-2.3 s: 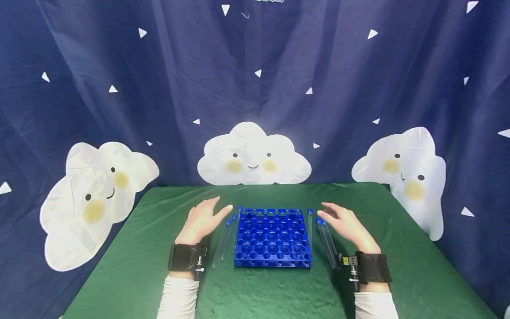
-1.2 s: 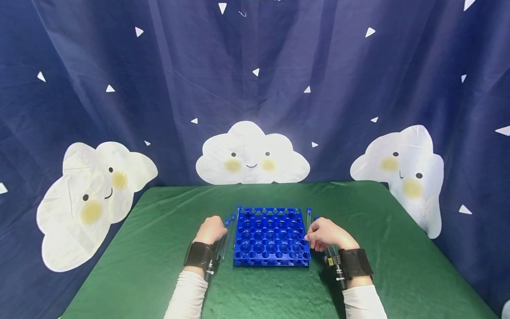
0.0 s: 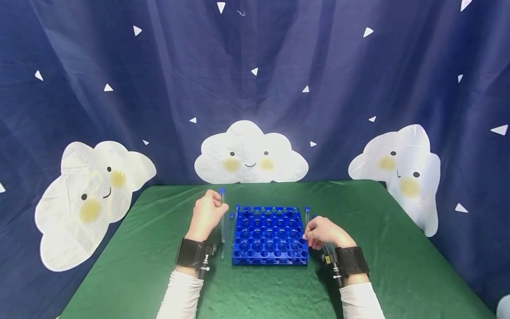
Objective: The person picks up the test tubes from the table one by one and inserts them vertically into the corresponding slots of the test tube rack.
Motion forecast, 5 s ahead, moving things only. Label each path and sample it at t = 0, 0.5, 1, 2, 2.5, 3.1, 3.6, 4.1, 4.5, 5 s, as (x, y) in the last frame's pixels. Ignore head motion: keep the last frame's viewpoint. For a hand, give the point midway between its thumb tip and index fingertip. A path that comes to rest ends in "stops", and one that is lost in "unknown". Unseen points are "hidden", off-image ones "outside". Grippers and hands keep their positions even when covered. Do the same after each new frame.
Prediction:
clear test tube with blue cap: (223, 215) (232, 206) (237, 214) stops
clear test tube with blue cap: (227, 237) (227, 237) (227, 237) (227, 237) (227, 237) (227, 237) (226, 239) (226, 230) (223, 221) (237, 211)
left hand: (221, 204) (228, 200) (234, 209) (237, 213) (229, 217) (228, 228) (228, 230) (226, 223) (221, 212) (233, 207)

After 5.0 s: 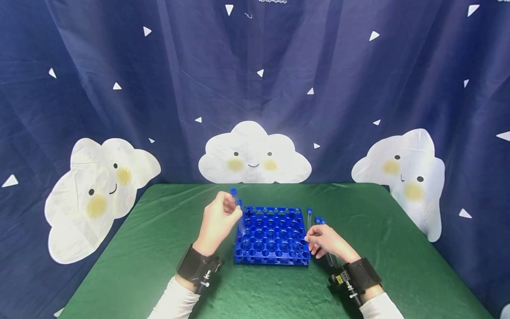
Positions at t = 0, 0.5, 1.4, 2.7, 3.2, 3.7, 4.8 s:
clear test tube with blue cap: (238, 211) (253, 214) (257, 217) (259, 213) stops
left hand: (235, 207) (252, 209) (253, 214) (223, 193) (230, 210) (234, 216) (228, 215)

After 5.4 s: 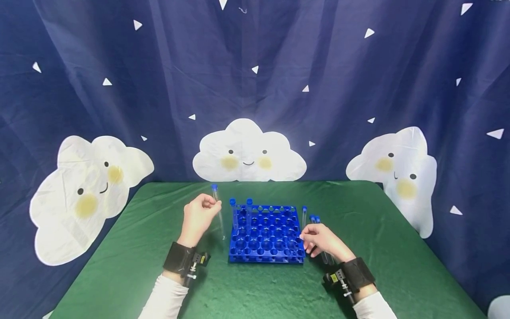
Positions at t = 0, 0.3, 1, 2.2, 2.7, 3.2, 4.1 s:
clear test tube with blue cap: (219, 212) (230, 205) (261, 213) stops
left hand: (217, 205) (228, 203) (260, 209) (261, 213) (260, 212) (257, 215) (231, 245)

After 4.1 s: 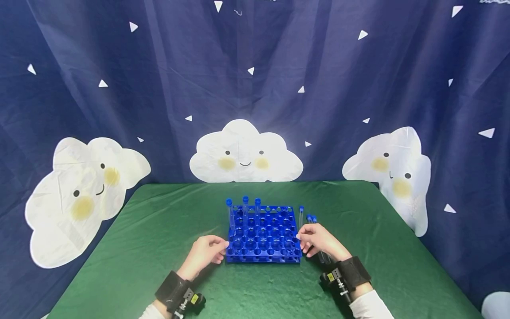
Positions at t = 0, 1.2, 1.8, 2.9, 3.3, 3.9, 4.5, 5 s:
clear test tube with blue cap: (323, 242) (323, 242) (322, 241) (324, 232) (313, 219) (280, 204) (270, 214) (270, 215)
right hand: (298, 240) (305, 232) (319, 234) (323, 229) (313, 216) (281, 203) (271, 215) (271, 217)

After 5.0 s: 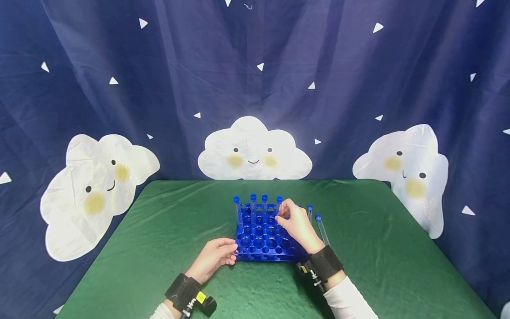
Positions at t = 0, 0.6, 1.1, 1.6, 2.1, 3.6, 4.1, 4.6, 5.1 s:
clear test tube with blue cap: (324, 235) (324, 235) (324, 235) (325, 238) (327, 237) (320, 206) (300, 207) (293, 210) (290, 214)
right hand: (279, 216) (297, 205) (321, 214) (324, 229) (324, 231) (323, 198) (304, 201) (296, 207) (292, 211)

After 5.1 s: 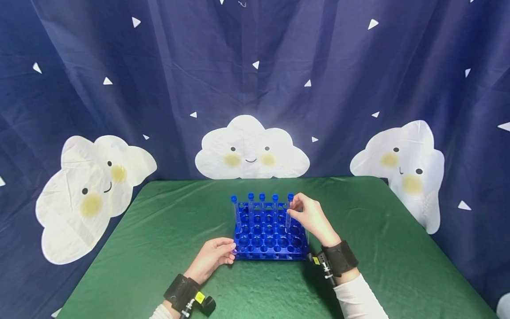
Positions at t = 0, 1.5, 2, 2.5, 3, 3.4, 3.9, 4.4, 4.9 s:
clear test tube with blue cap: (308, 225) (308, 225) (308, 225) (308, 224) (313, 217) (315, 205) (307, 202) (303, 209) (301, 212)
right hand: (290, 209) (310, 201) (307, 214) (308, 216) (314, 204) (315, 193) (310, 193) (307, 203) (306, 207)

